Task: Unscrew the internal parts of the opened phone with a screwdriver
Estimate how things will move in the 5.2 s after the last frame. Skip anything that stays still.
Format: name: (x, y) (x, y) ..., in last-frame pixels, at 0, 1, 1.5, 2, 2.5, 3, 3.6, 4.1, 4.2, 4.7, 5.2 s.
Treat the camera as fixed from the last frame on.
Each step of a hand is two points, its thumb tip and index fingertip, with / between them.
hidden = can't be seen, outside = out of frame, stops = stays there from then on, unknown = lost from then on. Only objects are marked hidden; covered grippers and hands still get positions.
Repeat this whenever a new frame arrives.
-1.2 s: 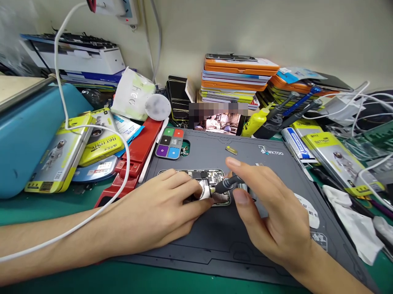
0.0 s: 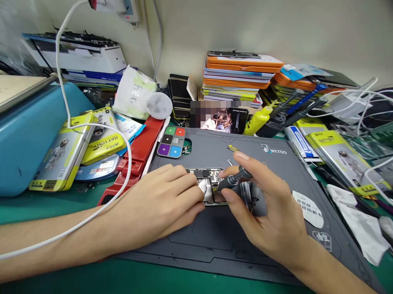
gray precision screwdriver: (232, 180) (241, 179) (240, 177) (241, 178) (239, 181) (236, 181) (250, 173) (242, 190) (243, 192) (249, 185) (239, 179)
left hand: (202, 202)/(198, 201) (202, 209)/(191, 213) (200, 207)/(187, 215) (200, 207)/(188, 215) (199, 207)/(187, 216) (200, 208)/(189, 214) (206, 210)/(195, 212) (203, 207)/(204, 205) (204, 208)/(204, 205) (205, 208)/(203, 209) (205, 208)/(199, 209)
right hand: (232, 190)/(242, 154) (237, 191)/(248, 156) (238, 190)/(250, 153) (237, 191)/(251, 155) (235, 188)/(242, 156) (238, 191)/(238, 158) (244, 181)/(260, 144) (240, 196)/(253, 159) (238, 200)/(251, 164) (244, 194)/(264, 160) (235, 189)/(246, 157)

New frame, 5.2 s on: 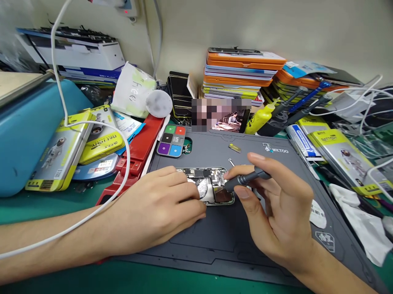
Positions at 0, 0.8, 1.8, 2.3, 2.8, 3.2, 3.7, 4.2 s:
gray precision screwdriver: (242, 180) (237, 180) (234, 184) (233, 184) (266, 179) (251, 183) (247, 180) (244, 180)
left hand: (206, 209)/(200, 210) (205, 210)/(200, 210) (201, 207)/(194, 217) (202, 210)/(191, 222) (205, 214)/(207, 213) (204, 216)/(211, 214) stops
right hand: (237, 189)/(250, 156) (235, 189)/(245, 156) (243, 188)/(234, 158) (231, 191)/(234, 160) (270, 183)/(300, 138) (257, 183)/(272, 145) (253, 180)/(265, 144) (251, 180)/(262, 147)

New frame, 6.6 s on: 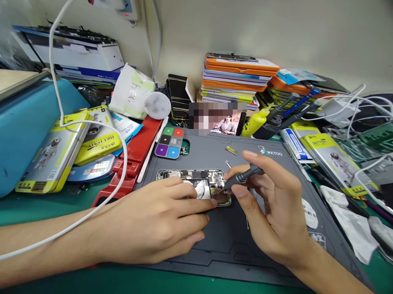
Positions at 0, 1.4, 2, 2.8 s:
opened smartphone: (195, 185) (195, 185) (203, 184) (193, 185)
gray precision screwdriver: (237, 180) (234, 181) (227, 182) (239, 164)
left hand: (204, 231)/(210, 220) (201, 228)/(210, 221) (198, 207)/(210, 198) (182, 202)/(194, 169)
right hand: (236, 190)/(246, 153) (246, 184)/(238, 154) (245, 183)/(234, 158) (255, 172)/(263, 136)

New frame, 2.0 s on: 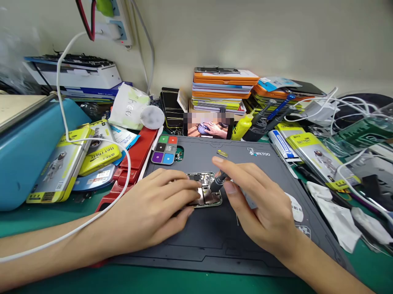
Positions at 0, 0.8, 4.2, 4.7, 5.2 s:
opened smartphone: (195, 186) (188, 188) (198, 196) stops
gray precision screwdriver: (217, 183) (226, 166) (243, 196) stops
left hand: (190, 207)/(201, 198) (177, 204)/(186, 173) unknown
right hand: (228, 182)/(212, 161) (235, 171)/(238, 140) unknown

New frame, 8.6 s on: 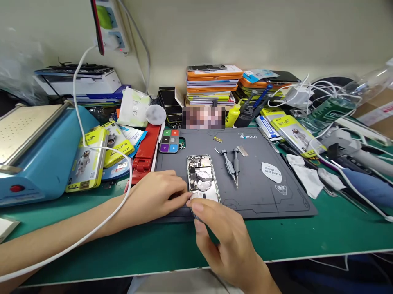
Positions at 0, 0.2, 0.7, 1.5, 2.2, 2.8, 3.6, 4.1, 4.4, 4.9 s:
gray precision screwdriver: (198, 216) (195, 214) (199, 209) (218, 201) (209, 199) (211, 198) (215, 201) (211, 203) (203, 209) (204, 209)
left hand: (189, 190)/(175, 200) (193, 191)/(179, 201) (193, 195)/(190, 197) (194, 205)/(193, 207) (191, 195)/(194, 200) (191, 198)/(194, 202) (192, 210)/(191, 212) (191, 196)/(188, 202) (191, 196)/(183, 203) (193, 200)/(191, 204)
right hand: (200, 218)/(189, 204) (201, 220)/(190, 206) (208, 220)/(198, 199) (209, 208)/(228, 185) (205, 208)/(215, 183) (207, 207)/(216, 181) (210, 206)/(221, 180) (208, 212)/(214, 187) (204, 213)/(200, 199) (211, 222)/(205, 198)

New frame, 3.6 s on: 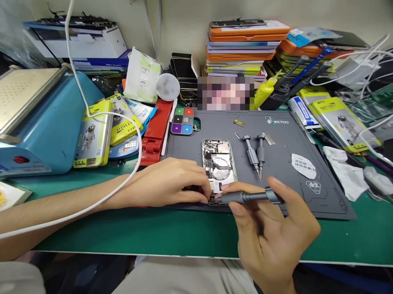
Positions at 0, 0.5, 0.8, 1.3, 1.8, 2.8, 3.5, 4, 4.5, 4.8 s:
gray precision screwdriver: (244, 198) (236, 198) (226, 204) (229, 205) (237, 206) (252, 196) (236, 200) (237, 201) (261, 205) (245, 207)
left hand: (208, 201)/(207, 202) (208, 186)/(203, 192) (208, 186)/(198, 192) (210, 190)/(206, 194) (210, 199)/(209, 199) (209, 185)/(201, 191) (210, 187)/(201, 192) (211, 188)/(203, 192) (208, 194)/(209, 197) (210, 200)/(211, 202)
right hand: (233, 200)/(259, 174) (227, 205)/(247, 181) (223, 206)/(226, 193) (232, 217)/(238, 195) (225, 206)/(249, 190) (236, 199)/(273, 175) (227, 200)/(237, 186) (237, 210)/(253, 189) (239, 203)/(272, 183) (231, 206)/(257, 192)

